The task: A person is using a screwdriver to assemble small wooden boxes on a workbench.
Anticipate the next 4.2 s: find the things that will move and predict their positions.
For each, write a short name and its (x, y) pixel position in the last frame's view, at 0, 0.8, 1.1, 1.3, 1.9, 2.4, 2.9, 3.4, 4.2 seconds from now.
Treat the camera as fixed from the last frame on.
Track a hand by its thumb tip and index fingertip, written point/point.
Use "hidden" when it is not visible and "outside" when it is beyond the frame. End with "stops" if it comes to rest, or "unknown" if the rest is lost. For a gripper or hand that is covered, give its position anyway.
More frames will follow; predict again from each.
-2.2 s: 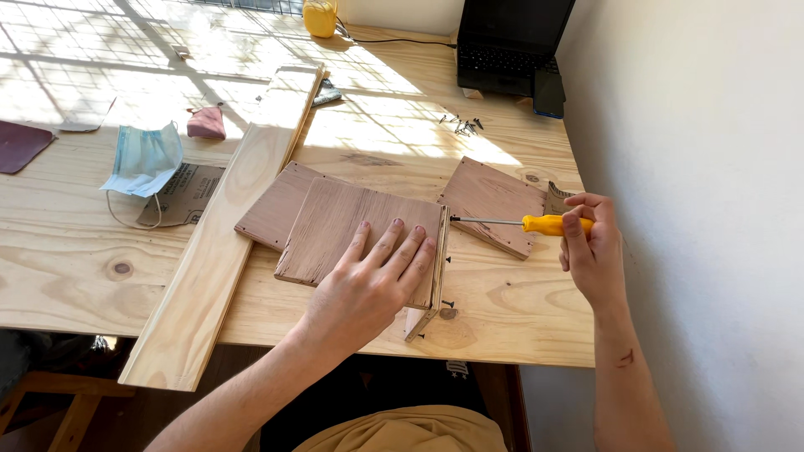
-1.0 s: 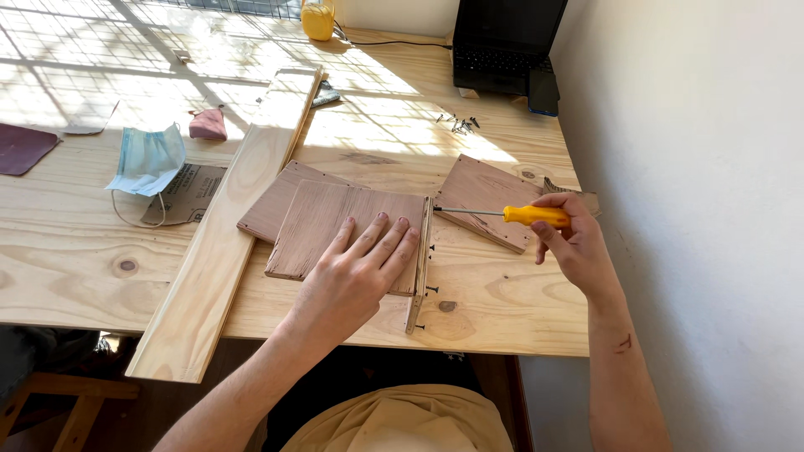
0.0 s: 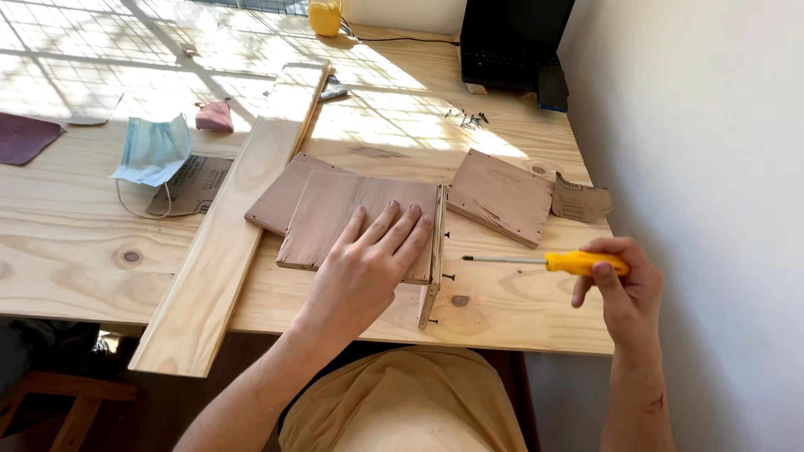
yellow-handled screwdriver: (557, 261) (553, 303) (549, 312) (551, 307) (554, 266) (534, 224) (540, 225) (536, 222) (532, 211)
L-shaped plywood assembly with screws: (381, 231) (391, 236) (391, 231) (392, 233) (411, 200) (399, 180) (399, 182) (397, 181) (396, 173)
left hand: (378, 262)/(424, 220) (390, 255)/(430, 224) (397, 249)/(429, 224) (396, 252)/(429, 225) (413, 219)/(444, 197) (401, 198)/(430, 166) (404, 202)/(436, 169) (397, 202)/(431, 167) (396, 195)/(429, 159)
right hand: (599, 260)/(586, 250) (598, 313)/(590, 299) (596, 330)/(586, 308) (579, 323)/(590, 303) (584, 275)/(596, 258) (548, 239)/(567, 215) (558, 236)/(570, 216) (553, 234)/(562, 214) (563, 219)/(570, 192)

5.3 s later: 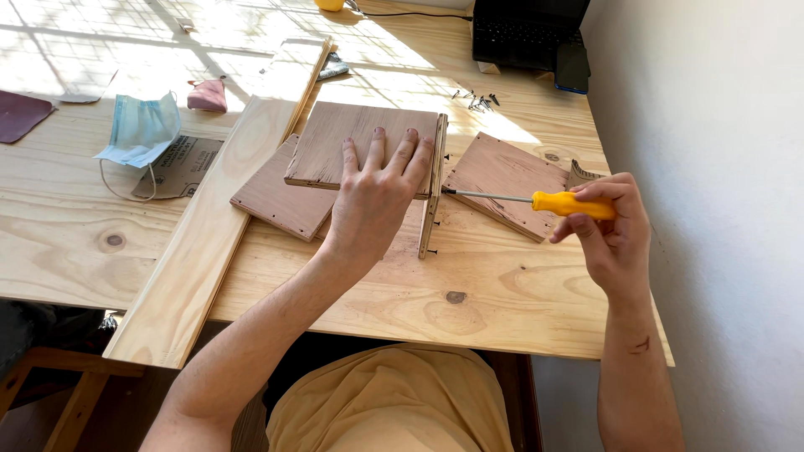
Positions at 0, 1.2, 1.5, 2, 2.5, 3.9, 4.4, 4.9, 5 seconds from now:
yellow-handled screwdriver: (540, 201) (542, 208) (545, 206) (531, 208) (543, 200) (536, 203) (539, 201) (549, 162) (543, 163)
right hand: (578, 210)/(581, 191) (576, 214)/(582, 193) (565, 210)/(572, 199) (563, 218)/(566, 200) (573, 207)/(581, 191) (567, 203)/(561, 191) (563, 206)/(566, 189) (570, 168)/(571, 151) (565, 169)/(565, 153)

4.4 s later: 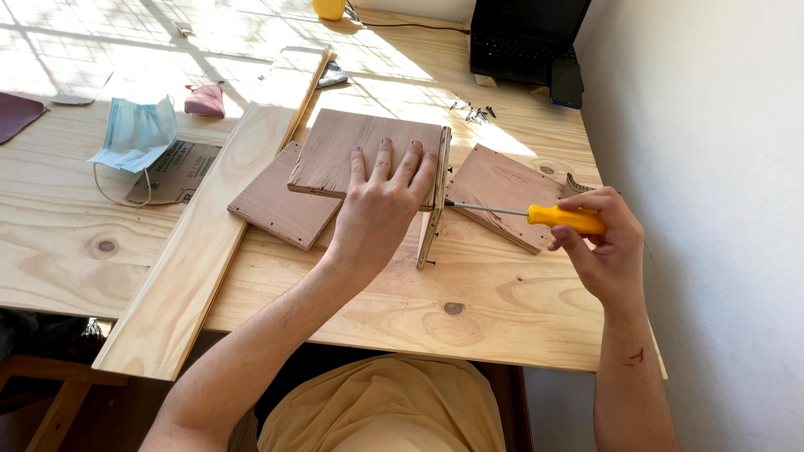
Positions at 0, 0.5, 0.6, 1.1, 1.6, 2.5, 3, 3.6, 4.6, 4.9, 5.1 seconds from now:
yellow-handled screwdriver: (536, 213) (546, 175) (540, 176) (537, 179) (542, 176) (546, 174) (544, 181) (546, 180) (543, 190) (547, 191) (550, 190)
L-shaped plywood assembly with screws: (392, 167) (390, 166) (390, 167) (391, 166) (398, 165) (399, 165) (400, 167) (399, 166) (404, 164) stops
left hand: (397, 191)/(429, 156) (396, 193)/(428, 154) (395, 194)/(428, 156) (399, 192)/(431, 156) (407, 190)/(438, 157) (405, 192)/(441, 160) (400, 193)/(438, 161) (403, 192)/(439, 160) (412, 193)/(446, 156) (416, 191)/(447, 157) (418, 191)/(449, 156)
right hand: (560, 219)/(563, 203) (567, 182)/(568, 166) (562, 182)/(562, 167) (566, 175)/(573, 157) (574, 176)/(577, 163) (583, 170)/(575, 165) (570, 180)/(565, 175) (567, 183)/(569, 169) (563, 175)/(562, 195) (565, 178)/(571, 188) (568, 182)/(567, 188)

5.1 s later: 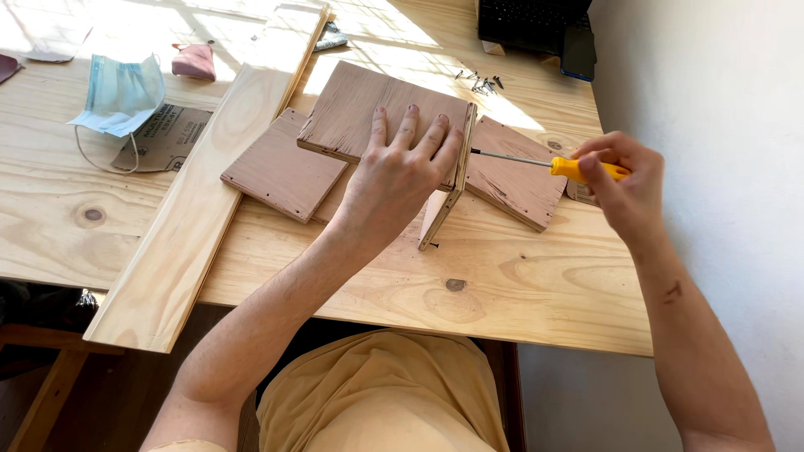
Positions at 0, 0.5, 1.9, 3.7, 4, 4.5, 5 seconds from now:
yellow-handled screwdriver: (559, 166) (555, 174) (559, 252) stops
L-shaped plywood assembly with screws: (411, 134) (411, 135) (459, 212) (497, 195) stops
square plywood panel with drilled holes: (283, 168) (283, 168) (283, 168) (421, 172) (408, 179) (434, 181) (414, 188)
left hand: (420, 164)/(455, 127) (417, 164)/(454, 126) (423, 179)/(439, 153) (424, 220)/(384, 112) (421, 197)/(388, 131) (414, 162)/(398, 161) (372, 183)/(367, 167)
right hand: (578, 158)/(576, 164) (564, 165)/(574, 186) (464, 267)/(510, 149) unknown

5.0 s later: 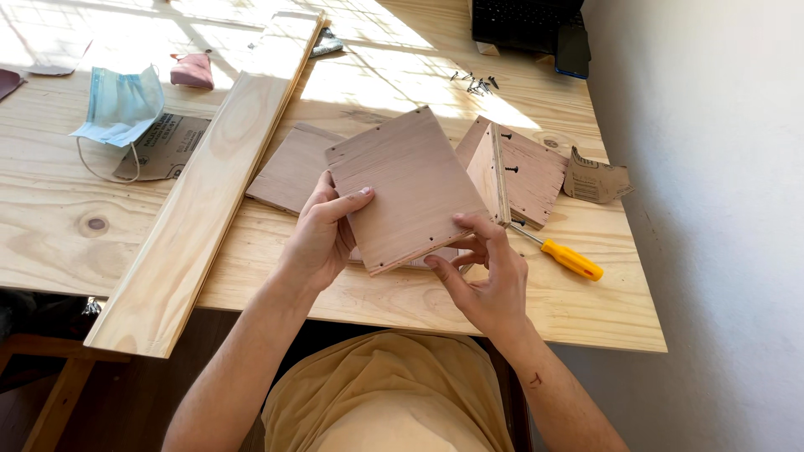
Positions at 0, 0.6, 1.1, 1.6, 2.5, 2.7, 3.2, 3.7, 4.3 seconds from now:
square plywood panel with drilled holes: (406, 188) (386, 194) (393, 190) (364, 117) (356, 130) stops
plain pale plywood panel: (294, 169) (294, 169) (294, 169) (294, 169) (308, 175) (308, 174) (319, 210) (413, 224) (424, 227)
left hand: (367, 185)/(362, 169) (349, 200)/(343, 182) (358, 177)/(346, 161) (337, 100)/(298, 105) (350, 205)/(315, 153) (347, 209)/(306, 154) (337, 262)/(306, 181) (392, 305)/(413, 187) (431, 298)/(432, 172)
right hand: (432, 255)/(459, 218) (431, 248)/(442, 212) (403, 271)/(419, 237) (431, 284)/(422, 273) (424, 288)/(417, 279) (423, 288)/(417, 278) (421, 287)/(421, 260) (425, 281)/(462, 230) (417, 287)/(466, 240)

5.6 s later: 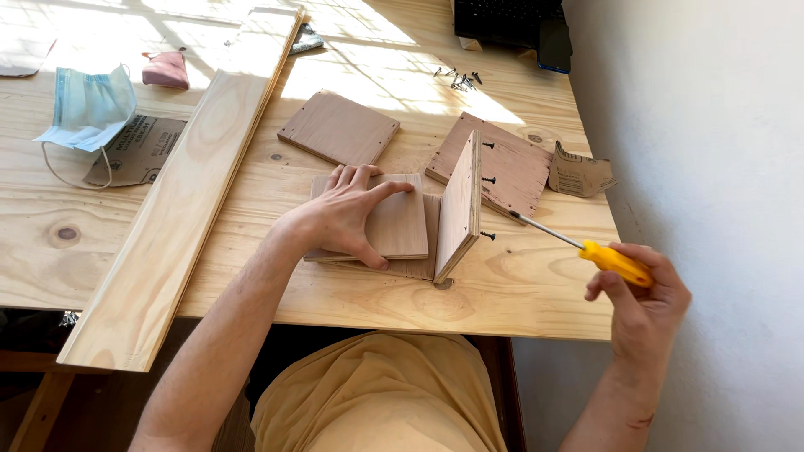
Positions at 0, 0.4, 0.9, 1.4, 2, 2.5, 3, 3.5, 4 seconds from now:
yellow-handled screwdriver: (589, 250) (586, 263) (579, 221) (578, 213) (563, 133) (556, 137) (559, 136) (551, 139) (549, 140)
L-shaped plywood assembly with screws: (442, 226) (443, 226) (437, 213) stops
left hand: (383, 273)/(410, 188) (379, 281)/(403, 190) (376, 273)/(394, 182) stops
right hand: (594, 267)/(605, 248) (602, 278)/(611, 257) (608, 222)/(604, 201) (611, 212)/(617, 196) (597, 122)/(587, 121) (591, 125)/(580, 124) (595, 125)/(583, 125) (587, 127)/(569, 131) (573, 144)/(579, 127)

